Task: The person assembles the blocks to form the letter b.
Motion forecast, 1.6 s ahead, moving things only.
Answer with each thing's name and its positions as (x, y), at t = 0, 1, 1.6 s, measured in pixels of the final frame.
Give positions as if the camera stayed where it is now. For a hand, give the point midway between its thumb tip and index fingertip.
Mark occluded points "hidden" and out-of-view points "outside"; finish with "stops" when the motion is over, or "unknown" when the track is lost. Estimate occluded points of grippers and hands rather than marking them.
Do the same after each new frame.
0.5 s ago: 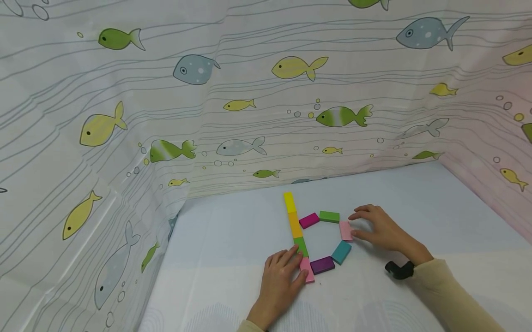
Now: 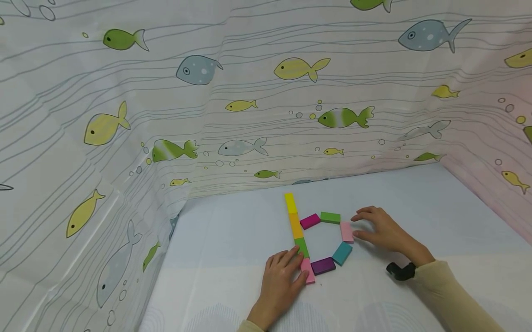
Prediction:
right hand: (350, 229) (369, 216) (380, 211)

